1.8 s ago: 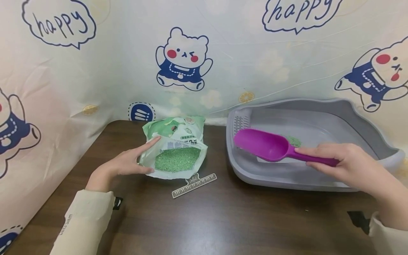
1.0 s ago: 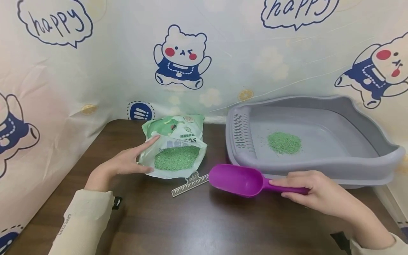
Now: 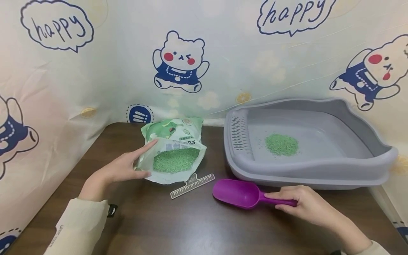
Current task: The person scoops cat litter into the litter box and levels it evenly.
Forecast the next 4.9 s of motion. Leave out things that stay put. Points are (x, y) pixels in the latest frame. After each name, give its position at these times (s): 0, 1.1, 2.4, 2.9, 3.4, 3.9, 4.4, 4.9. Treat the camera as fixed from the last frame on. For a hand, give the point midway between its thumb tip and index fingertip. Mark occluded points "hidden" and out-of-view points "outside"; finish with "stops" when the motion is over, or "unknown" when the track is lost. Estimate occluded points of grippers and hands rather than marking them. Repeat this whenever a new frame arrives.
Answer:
left hand: (147, 157) (133, 168) (128, 169) (127, 169) (125, 171) (124, 171) (121, 168) (122, 164)
right hand: (265, 203) (278, 201) (213, 146) (199, 147) (200, 151) (201, 151) (202, 148) (202, 147)

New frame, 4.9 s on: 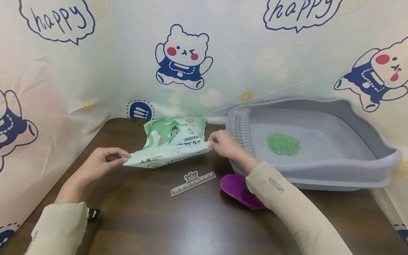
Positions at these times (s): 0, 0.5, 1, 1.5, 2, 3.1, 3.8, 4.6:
left hand: (121, 160) (165, 158) (182, 156) (180, 158) (180, 159) (158, 161) (137, 164) (135, 164)
right hand: (203, 145) (203, 145) (203, 144) (201, 144) (194, 152) (199, 153) (197, 153) (183, 175)

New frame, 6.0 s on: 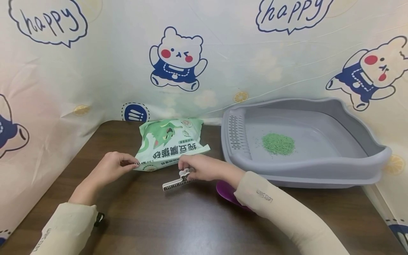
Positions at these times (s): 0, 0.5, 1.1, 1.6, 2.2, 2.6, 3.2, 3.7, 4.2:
piano-pattern sealing clip: (183, 180) (186, 158) (193, 154) (196, 153) (193, 156) (190, 156) (183, 156) (176, 155) (174, 154)
right hand: (178, 176) (181, 159) (191, 152) (194, 152) (191, 153) (186, 153) (177, 156) (169, 156) (167, 155)

